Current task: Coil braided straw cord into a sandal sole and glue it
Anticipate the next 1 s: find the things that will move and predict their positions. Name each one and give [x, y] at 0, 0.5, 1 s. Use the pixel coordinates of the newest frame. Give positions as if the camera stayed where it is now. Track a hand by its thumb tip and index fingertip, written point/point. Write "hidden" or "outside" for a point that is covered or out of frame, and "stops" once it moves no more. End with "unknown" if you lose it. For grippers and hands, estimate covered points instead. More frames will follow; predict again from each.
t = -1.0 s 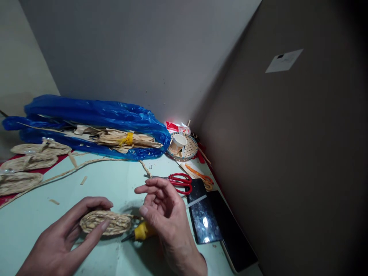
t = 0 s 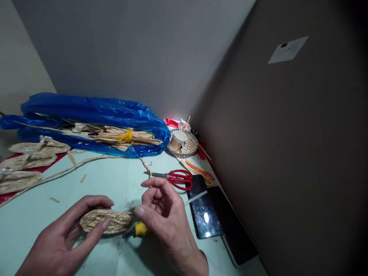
right hand: [124, 222]/[143, 188] [128, 210]/[144, 212] [129, 214]/[141, 215]

